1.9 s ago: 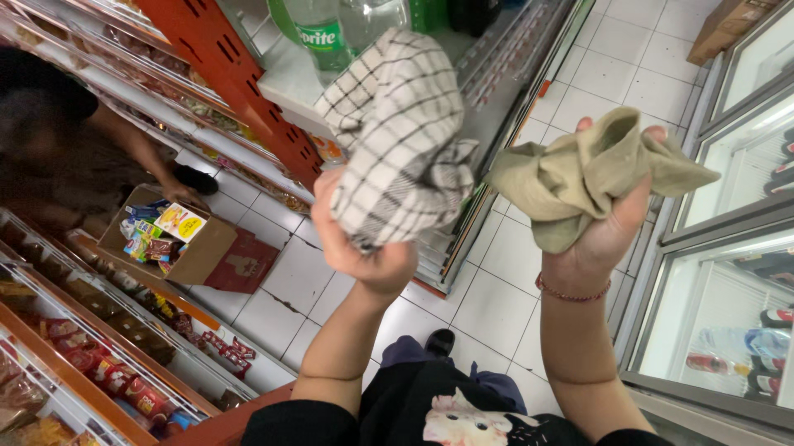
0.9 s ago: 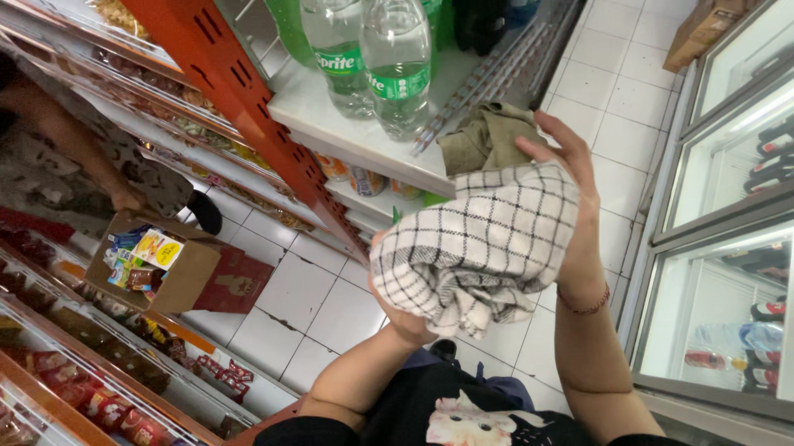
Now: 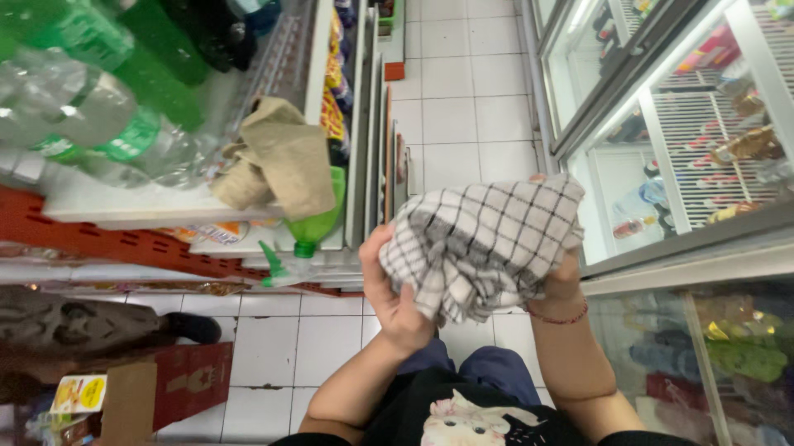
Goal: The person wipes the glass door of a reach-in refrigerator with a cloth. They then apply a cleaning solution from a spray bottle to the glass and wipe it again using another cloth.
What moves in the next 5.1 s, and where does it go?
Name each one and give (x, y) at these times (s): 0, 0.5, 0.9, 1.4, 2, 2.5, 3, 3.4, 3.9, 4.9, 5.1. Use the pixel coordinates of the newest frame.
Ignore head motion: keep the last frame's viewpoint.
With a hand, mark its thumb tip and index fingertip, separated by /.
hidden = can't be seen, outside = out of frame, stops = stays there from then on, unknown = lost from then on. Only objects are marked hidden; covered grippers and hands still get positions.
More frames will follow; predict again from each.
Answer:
white checkered cloth: (484, 245) outside outside hidden hidden hidden hidden hidden hidden hidden hidden
left hand: (419, 268)/(395, 223) (754, 304)/outside outside unknown
right hand: (537, 226)/(528, 183) outside unknown

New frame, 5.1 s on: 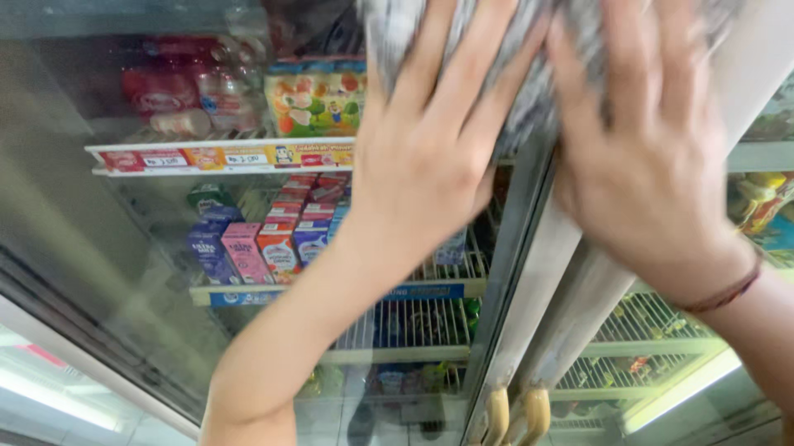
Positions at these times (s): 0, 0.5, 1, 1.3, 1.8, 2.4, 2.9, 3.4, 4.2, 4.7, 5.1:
white checkered cloth: (533, 56) (466, 346) (384, 211) (312, 348) (198, 257) (22, 230) (120, 332) (213, 368) (325, 372) (454, 261) (429, 396)
left hand: (479, 131)/(519, 55) (454, 360)/(459, 346) (314, 239)/(343, 215) (279, 370)/(296, 349) (143, 307)/(158, 282) outside (132, 364)/(121, 332) (202, 403)/(201, 375) (326, 402)/(322, 377) (421, 304)/(442, 278) (423, 423)/(430, 401)
right hand: (596, 154)/(569, 76) (486, 367)/(470, 335) (412, 251)/(418, 204) (322, 375)/(315, 343) (225, 309)/(217, 277) (79, 267)/(43, 224) (132, 358)/(110, 332) (223, 394)/(206, 371) (339, 389)/(327, 367) (477, 296)/(484, 260) (446, 426)/(438, 392)

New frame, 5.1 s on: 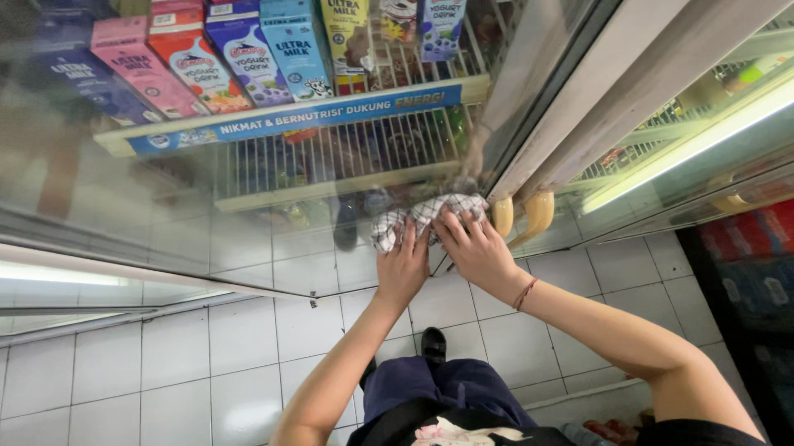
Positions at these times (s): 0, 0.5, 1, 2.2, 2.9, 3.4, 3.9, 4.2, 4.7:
white checkered cloth: (428, 217) (515, 136) (380, 249) (299, 251) (236, 271) (314, 293) (341, 255) (365, 266) (397, 247)
left hand: (423, 242)/(429, 221) (490, 157)/(522, 139) (376, 258)/(383, 247) (290, 267)/(281, 252) (240, 274)/(225, 265) (317, 297)/(309, 289) (333, 267)/(329, 259) (366, 278)/(364, 271) (391, 265)/(395, 256)
right hand: (449, 243)/(439, 211) (476, 223)/(531, 149) (382, 269)/(382, 248) (310, 259)/(298, 244) (256, 284)/(240, 269) (325, 298)/(308, 296) (357, 262)/(343, 253) (378, 277)/(368, 269) (413, 255)/(406, 246)

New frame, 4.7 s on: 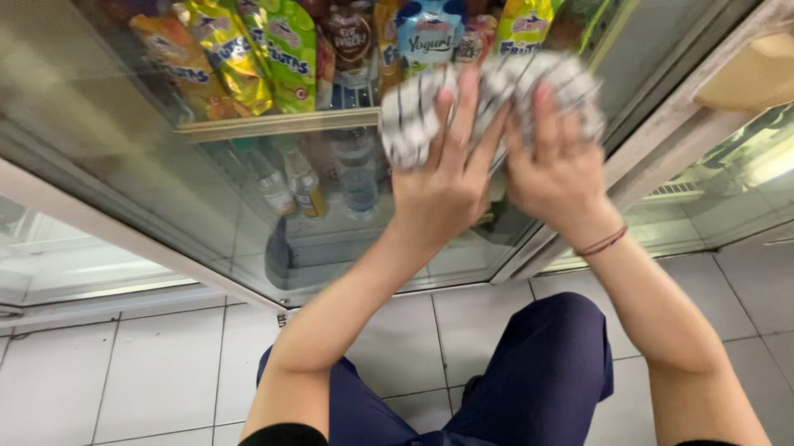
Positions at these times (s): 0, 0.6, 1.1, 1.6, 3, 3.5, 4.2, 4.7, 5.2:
white checkered cloth: (494, 105) (467, 254) (593, 165) (455, 288) (332, 246) (307, 293) (204, 235) (301, 311) (301, 249)
left hand: (475, 156)/(500, 109) (460, 268)/(471, 248) (571, 196)/(599, 172) (450, 304)/(454, 284) (323, 251)/(326, 240) (306, 300)/(292, 288) (211, 253)/(177, 240) (307, 313)/(277, 310) (315, 269)/(300, 257)
right hand: (523, 154)/(514, 116) (478, 265)/(472, 255) (590, 195)/(629, 160) (463, 304)/(459, 286) (357, 256)/(347, 239) (322, 300)/(300, 285) (234, 255)/(212, 238) (314, 320)/(293, 308) (324, 280)/(320, 255)

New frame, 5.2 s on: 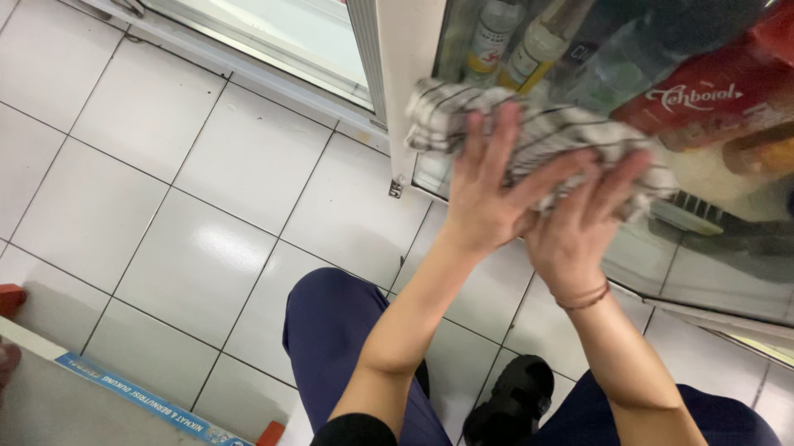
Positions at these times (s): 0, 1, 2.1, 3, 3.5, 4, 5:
white checkered cloth: (540, 142) (497, 290) hidden hidden hidden hidden hidden
left hand: (535, 184)/(544, 159) (446, 274)/(433, 229) unknown
right hand: (528, 201)/(562, 169) (468, 325)/(475, 256) unknown

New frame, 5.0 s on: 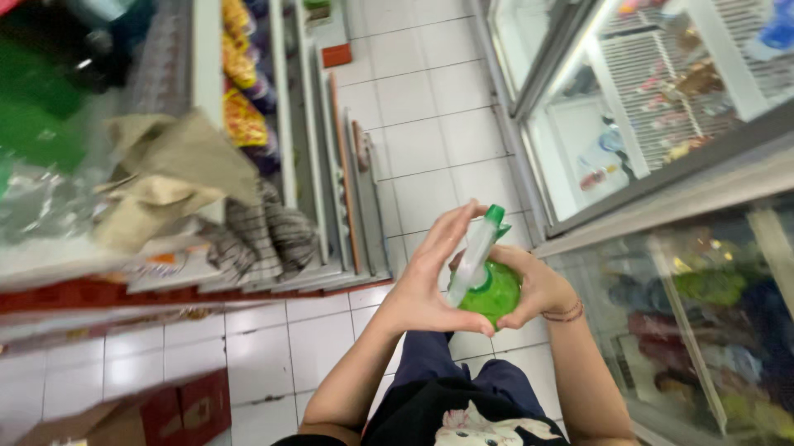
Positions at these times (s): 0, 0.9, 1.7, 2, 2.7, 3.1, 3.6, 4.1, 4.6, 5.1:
green spray bottle: (486, 282) outside hidden hidden hidden hidden outside outside outside outside
left hand: (489, 327)/(481, 233) outside unknown
right hand: (498, 328)/(465, 262) outside unknown

